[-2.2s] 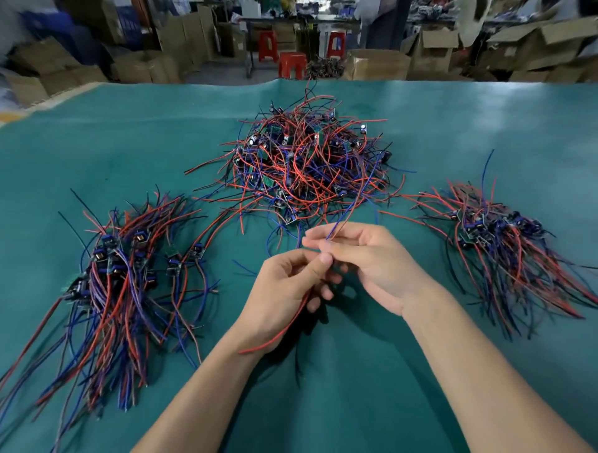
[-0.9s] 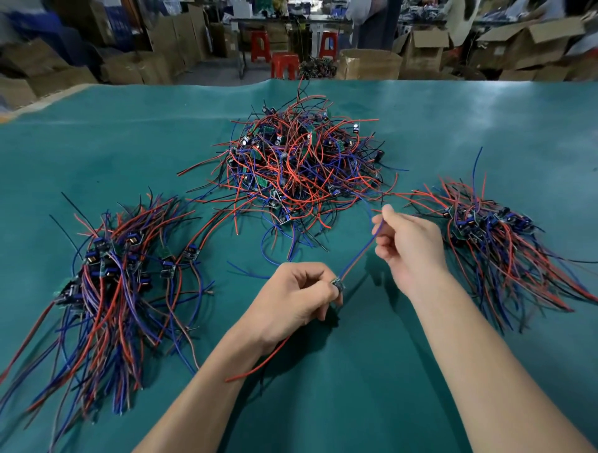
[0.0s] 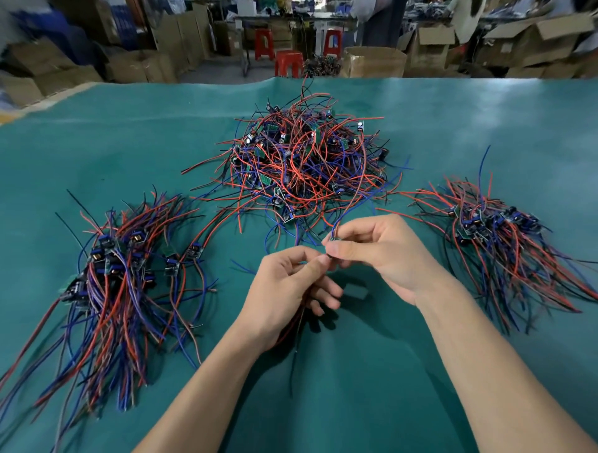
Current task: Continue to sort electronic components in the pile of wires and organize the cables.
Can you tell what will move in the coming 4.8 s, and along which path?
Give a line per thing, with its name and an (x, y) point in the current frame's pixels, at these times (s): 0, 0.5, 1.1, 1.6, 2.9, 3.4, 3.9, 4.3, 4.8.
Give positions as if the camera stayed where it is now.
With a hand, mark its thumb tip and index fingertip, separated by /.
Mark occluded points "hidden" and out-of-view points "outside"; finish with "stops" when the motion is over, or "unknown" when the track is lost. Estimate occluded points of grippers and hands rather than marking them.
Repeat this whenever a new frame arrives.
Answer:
small circuit board with colored wires: (330, 252) (379, 226) (248, 126) (151, 237) stops
small circuit board with colored wires: hidden hidden hidden hidden (308, 244) (322, 250) (329, 268) (340, 279) (326, 253)
left hand: (326, 257)/(329, 270) (338, 279)/(351, 288) (324, 274)/(341, 279) (317, 283)/(323, 275) (316, 253)/(325, 251) (326, 258)/(330, 272) (331, 258)/(340, 283) (342, 274)/(346, 298) (333, 269)/(343, 265)
right hand: (326, 250)/(327, 251) (382, 212)/(379, 216) (244, 125)/(257, 147) (224, 208)/(226, 201) (334, 250)/(324, 228) (324, 243)/(318, 245) (340, 230)/(347, 238) (379, 211)/(381, 221) (390, 200)/(364, 223)

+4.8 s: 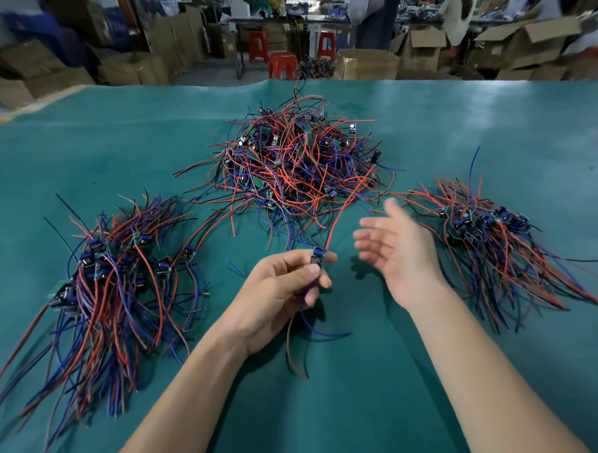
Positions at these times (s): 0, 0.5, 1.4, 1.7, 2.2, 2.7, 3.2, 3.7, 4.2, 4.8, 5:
small circuit board with colored wires: (318, 256) (315, 248) (378, 207) (251, 139) hidden hidden hidden hidden hidden hidden hidden
small circuit board with colored wires: hidden hidden hidden hidden hidden (303, 203) (379, 137) (317, 250) (310, 253) (333, 281) (331, 282)
left hand: (324, 272)/(335, 267) (320, 262)/(326, 276) (339, 287)/(345, 297) (330, 291)/(345, 277) (328, 292)/(348, 285) (331, 282)/(344, 278) (330, 283)/(344, 275) (315, 245)/(340, 265) (317, 255)/(324, 266) (337, 284)/(341, 299) (337, 283)/(340, 297)
right hand: (381, 202)/(356, 225) (307, 249)/(316, 254) (377, 194)/(383, 201) (242, 130)/(249, 143) (255, 204)/(255, 193) (298, 206)/(303, 198) (383, 127)/(374, 136) (328, 251)/(316, 245) (311, 247)/(302, 254) (374, 216)/(374, 228) (419, 201)/(405, 215)

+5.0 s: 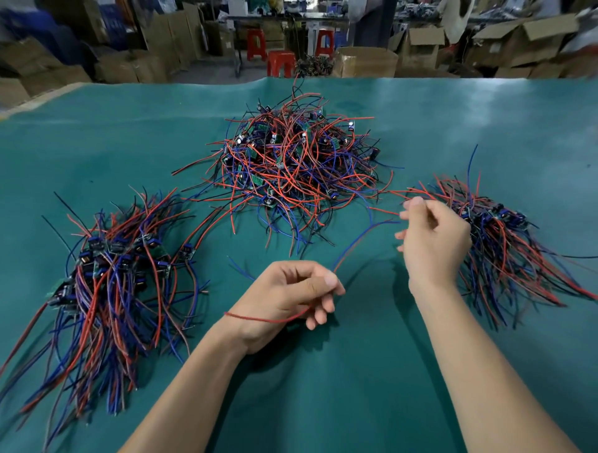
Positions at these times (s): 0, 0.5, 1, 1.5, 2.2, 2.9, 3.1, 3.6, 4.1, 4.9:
small circuit board with colored wires: (332, 278) (314, 254) (498, 188) hidden hidden hidden hidden hidden hidden hidden
small circuit board with colored wires: hidden hidden hidden (280, 198) (297, 165) (299, 254) (300, 251) (314, 251) (330, 275) (304, 254)
left hand: (337, 280)/(340, 293) (324, 271)/(326, 264) (324, 277)/(329, 289) (308, 278)/(317, 267) (313, 273)/(319, 263) (295, 251)/(305, 246) (296, 251)/(313, 246) (315, 257)/(325, 265) (336, 274)/(337, 284) (305, 267)/(309, 248)
right hand: (419, 198)/(405, 212) (306, 253)/(307, 254) (487, 171)/(478, 182) (282, 203)/(275, 203) (303, 166)/(307, 162) (321, 240)/(330, 253) (310, 244)/(309, 242) (311, 245)/(313, 252) (366, 216)/(366, 223) (324, 227)/(319, 232)

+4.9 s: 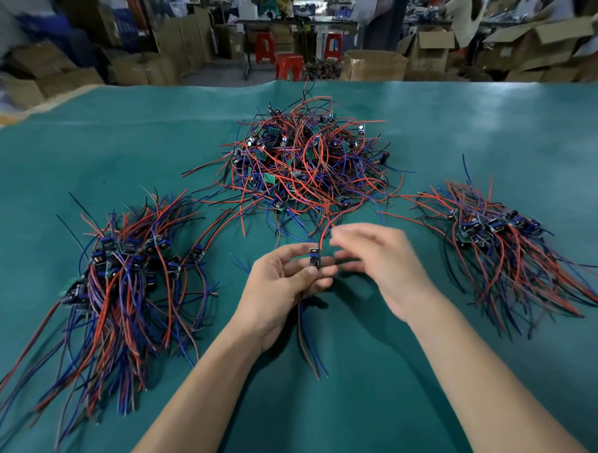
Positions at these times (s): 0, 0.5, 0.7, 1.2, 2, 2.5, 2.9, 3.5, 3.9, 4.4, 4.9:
small circuit board with colored wires: (315, 258) (328, 252) (344, 238) (385, 224) (196, 151) hidden hidden hidden hidden hidden hidden
small circuit board with colored wires: hidden hidden hidden hidden hidden hidden (288, 196) (310, 249) (329, 247) (341, 275) (326, 255)
left hand: (316, 271)/(320, 252) (325, 269)/(330, 281) (335, 275)/(345, 288) (345, 300)/(357, 306) (341, 311)/(358, 308) (328, 293)/(334, 293) (328, 284)/(337, 283) (304, 248)/(312, 249) (311, 253)/(319, 245) (344, 268)/(346, 282) (325, 259)/(336, 276)
right hand: (336, 231)/(331, 236) (314, 258)/(321, 257) (336, 233)/(344, 240) (377, 210)/(389, 219) (170, 139)/(189, 159) (270, 197)/(268, 187) (291, 200)/(287, 196) (311, 255)/(313, 249) (341, 243)/(339, 217) (335, 270)/(332, 250) (318, 247)/(324, 250)

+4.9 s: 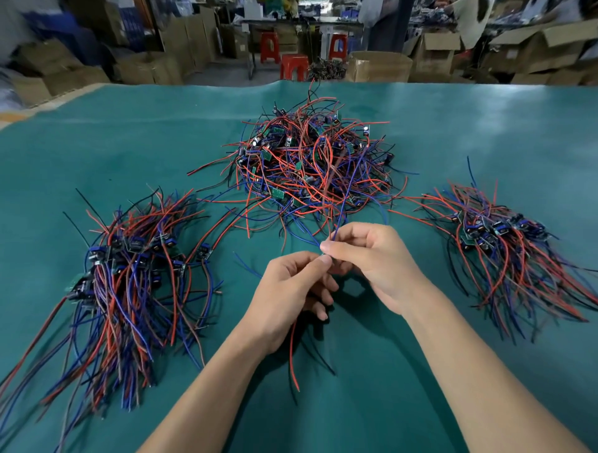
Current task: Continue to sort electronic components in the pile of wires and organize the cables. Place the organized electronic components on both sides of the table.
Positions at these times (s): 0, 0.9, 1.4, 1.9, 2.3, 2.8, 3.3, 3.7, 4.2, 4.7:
small circuit board with colored wires: (328, 255) (338, 273) (340, 278) (316, 251) (325, 246) (343, 240) (379, 227) (386, 190) (146, 204) (158, 235)
left hand: (328, 259)/(338, 276) (338, 270)/(335, 298) (342, 275)/(339, 303) (315, 259)/(333, 265) (313, 258)/(322, 263) (333, 269)/(346, 278) (350, 296)/(366, 291) (347, 294)/(364, 283) (332, 303)/(343, 280) (347, 294)/(356, 284)
right hand: (321, 247)/(326, 250) (368, 221)/(369, 232) (417, 221)/(413, 219) (313, 251)/(320, 257) (323, 252)/(323, 249) (339, 232)/(338, 241) (378, 215)/(374, 224) (390, 180)/(386, 187) (128, 176)/(158, 202) (289, 197)/(285, 194)

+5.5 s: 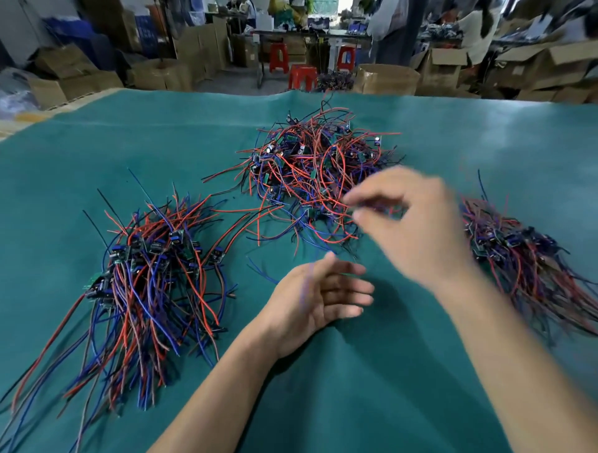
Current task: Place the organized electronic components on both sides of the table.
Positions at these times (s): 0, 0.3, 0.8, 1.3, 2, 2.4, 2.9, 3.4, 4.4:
small circuit board with colored wires: (353, 209) (335, 266) (341, 267) (344, 266) (336, 257) (354, 254) (408, 230) (255, 108) hidden
left hand: (338, 254)/(367, 274) (336, 255)/(352, 264) (347, 280)/(354, 269) (351, 275)/(357, 284) (340, 270)/(355, 271) (359, 282)/(368, 297) (368, 301)/(386, 304) (355, 295)/(373, 295) (350, 289)/(364, 285)
right hand: (359, 212)/(347, 202) (349, 272)/(339, 270) (343, 255)/(341, 255) (349, 252)/(351, 252) (410, 223)/(399, 238) (342, 262)/(348, 267) (409, 223)/(410, 226) (238, 122)/(245, 136) (366, 191)/(371, 186)

